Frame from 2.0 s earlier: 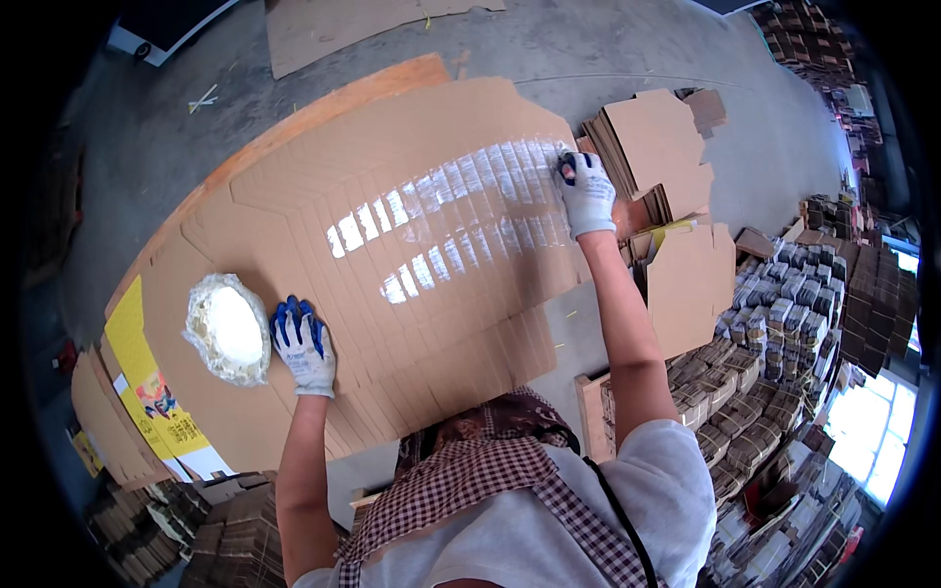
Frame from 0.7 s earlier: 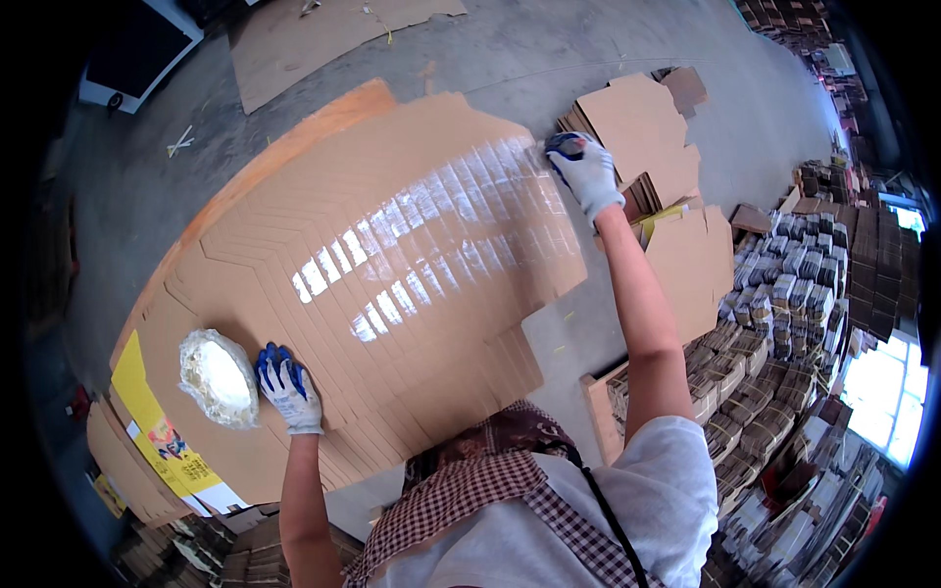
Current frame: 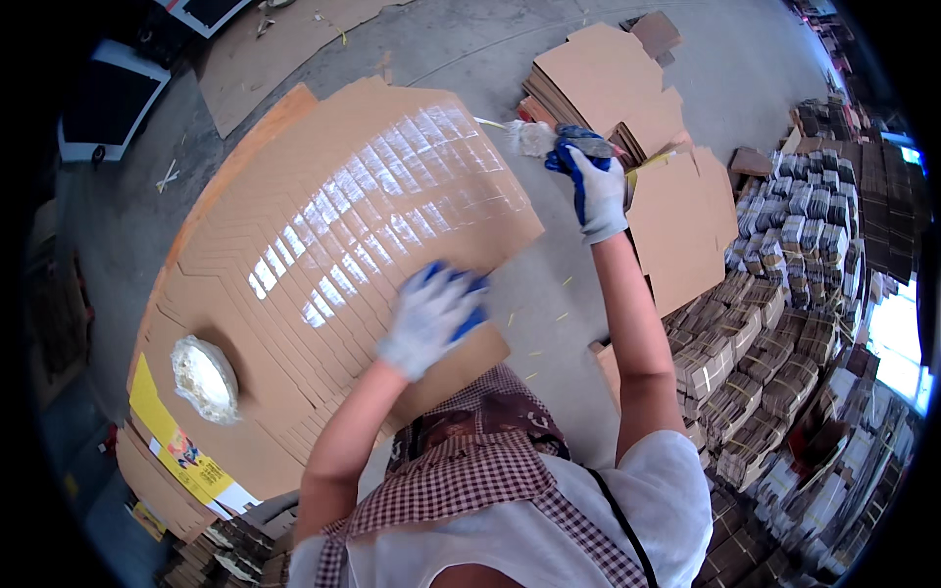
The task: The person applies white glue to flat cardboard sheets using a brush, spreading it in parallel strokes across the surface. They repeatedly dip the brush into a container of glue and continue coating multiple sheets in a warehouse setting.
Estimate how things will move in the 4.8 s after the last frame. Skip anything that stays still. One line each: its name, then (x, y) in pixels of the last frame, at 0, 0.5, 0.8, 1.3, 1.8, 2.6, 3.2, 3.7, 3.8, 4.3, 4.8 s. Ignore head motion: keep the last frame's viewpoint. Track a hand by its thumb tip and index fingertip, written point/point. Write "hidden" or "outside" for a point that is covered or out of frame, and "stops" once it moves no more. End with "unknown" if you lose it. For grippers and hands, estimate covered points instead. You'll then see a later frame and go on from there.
glue brush with red-tipped handle: (559, 141) (523, 150) (538, 125) (472, 106) (473, 72) (419, 81) (519, 101) (515, 179) (534, 167) (519, 152) (488, 178)
left hand: (475, 322)/(478, 289) (556, 234)/(566, 216) (554, 238)/(552, 240) (560, 234)/(559, 232) (565, 229)/(568, 211) (566, 229)/(570, 207) (557, 238)/(554, 238) (565, 220)/(568, 215) (564, 231)/(566, 229) (563, 231)/(570, 224) (562, 226)/(570, 217)
right hand: (568, 146)/(565, 133) (523, 155)/(527, 144) (523, 134)/(532, 120) (467, 106)/(479, 92) (453, 78)/(471, 73) (407, 90)/(423, 72) (500, 115)/(515, 100) (506, 186)/(510, 167) (526, 172)/(530, 153) (511, 163)/(512, 136) (491, 195)/(482, 166)

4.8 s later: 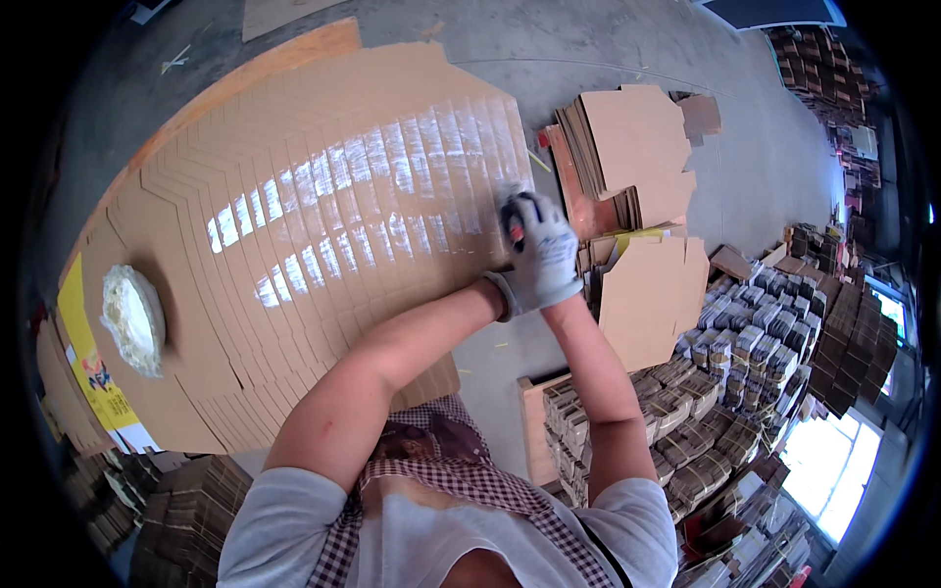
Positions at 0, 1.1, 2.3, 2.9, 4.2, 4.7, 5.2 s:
glue brush with red-tipped handle: (513, 213) (485, 151) (557, 239) (538, 255) (542, 214) (542, 189) (557, 200)
left hand: (553, 278)/(564, 271) (543, 260)/(559, 257) (557, 270)/(563, 257) (572, 297)/(594, 295) (573, 292)/(583, 285) (561, 282)/(572, 276) (571, 290)/(582, 277)
right hand: (508, 231)/(513, 198) (489, 172)/(479, 138) (545, 247)/(556, 225) (533, 256)/(554, 239) (537, 226)/(546, 198) (539, 208)/(547, 183) (543, 215)/(552, 191)

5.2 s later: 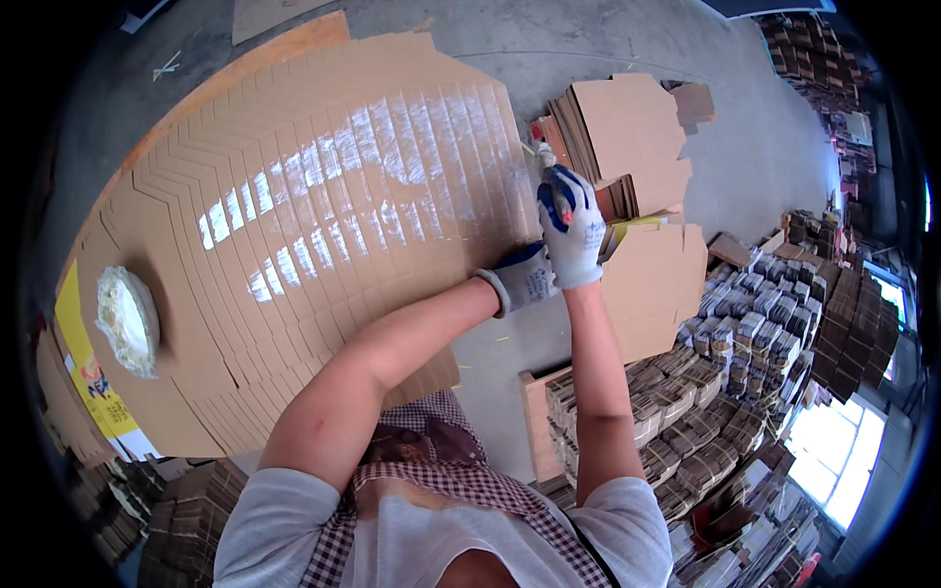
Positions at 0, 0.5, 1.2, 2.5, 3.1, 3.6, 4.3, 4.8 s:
glue brush with red-tipped handle: (556, 184) (441, 255) (439, 275) (252, 318) (239, 238) (240, 172) (230, 231) (309, 133)
left hand: (572, 277)/(583, 264) (565, 276)/(577, 262) (403, 381)/(403, 356) (223, 298)/(209, 276) (222, 298)/(207, 274) (224, 300)/(212, 277) stops
right hand: (542, 200)/(550, 175) (470, 264)/(447, 243) (437, 279)/(452, 256) (281, 316)/(251, 299) (254, 258)/(235, 235) (231, 193)/(240, 161) (220, 247)/(231, 217) (293, 143)/(322, 125)

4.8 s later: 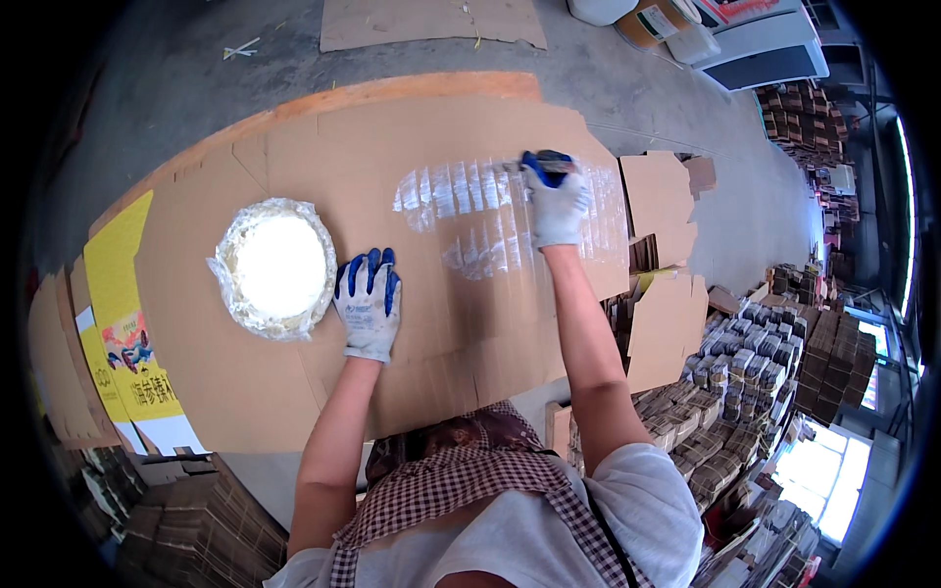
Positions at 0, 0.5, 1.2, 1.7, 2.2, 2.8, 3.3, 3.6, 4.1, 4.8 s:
glue brush with red-tipped handle: (537, 165) (559, 163) (414, 157) (403, 202) (413, 271) (451, 284) (297, 258) (317, 254) (471, 287) (507, 289)
left hand: (398, 280)/(391, 258) (401, 279)/(394, 254) (401, 276)/(393, 252) (392, 275)/(383, 251) (385, 272)/(377, 248) (382, 265)/(374, 243) (416, 276)/(388, 242) (407, 272)/(387, 241) (388, 275)/(382, 251) (381, 276)/(378, 254)
right hand: (526, 167)/(545, 162) (541, 162)/(561, 155) (405, 171)/(413, 153) (396, 211)/(408, 187) (404, 285)/(415, 263) (443, 300)/(451, 272) (294, 273)/(301, 243) (302, 269)/(315, 246) (472, 278)/(476, 272) (497, 309)/(494, 290)

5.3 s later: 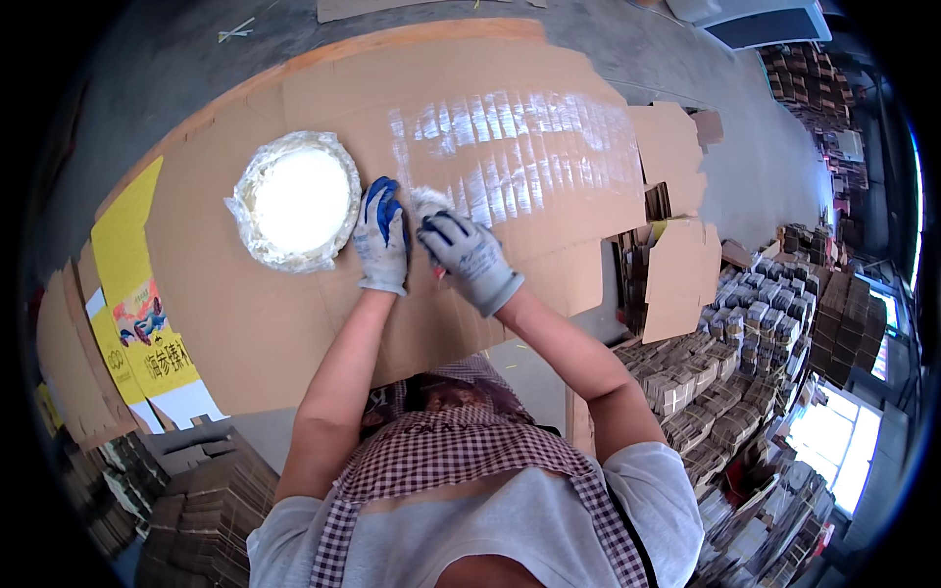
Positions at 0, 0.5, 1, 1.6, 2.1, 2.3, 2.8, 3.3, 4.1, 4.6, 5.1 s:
glue brush with red-tipped handle: (432, 232) (499, 148) (508, 130) (454, 107) (466, 89) (444, 96) (416, 100) (425, 146) (440, 245) (440, 221) (452, 211)
right hand: (451, 234)/(434, 212) (492, 170)/(485, 150) (500, 138)/(502, 118) (449, 115)/(464, 98) (441, 97)/(470, 80) (426, 105)/(446, 90) (408, 109)/(418, 94) (414, 162)/(423, 142) (435, 254)/(442, 229) (432, 238)/(434, 210) (437, 229)/(451, 198)

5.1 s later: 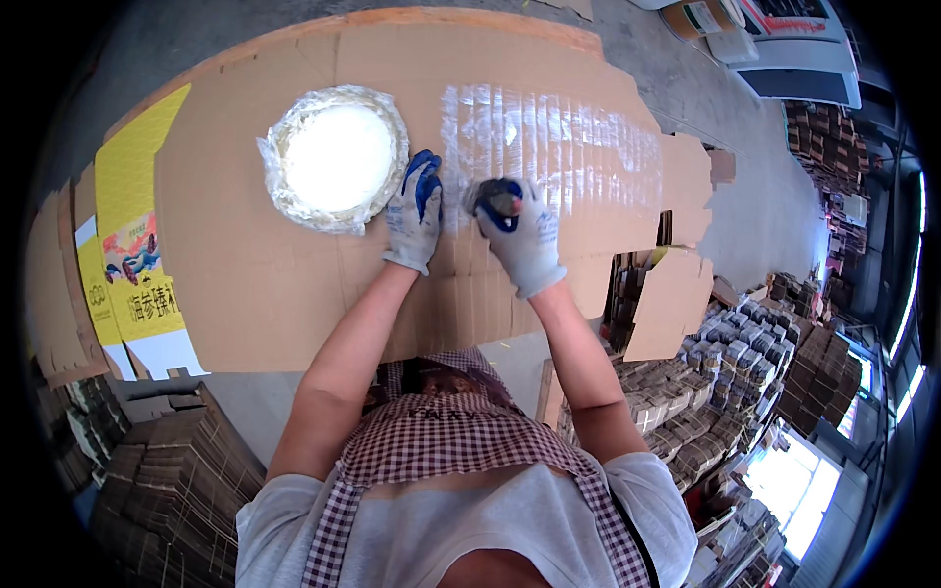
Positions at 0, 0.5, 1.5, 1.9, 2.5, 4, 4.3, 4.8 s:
glue brush with red-tipped handle: (494, 200) (535, 236) (520, 238) (563, 242) (625, 220) (523, 166) (519, 152) (551, 123)
right hand: (476, 215)/(495, 187) (518, 239)/(539, 219) (518, 235)/(542, 223) (554, 235)/(576, 227) (617, 219)/(631, 217) (528, 162)/(554, 148) (508, 155)/(530, 137) (541, 123)/(563, 113)

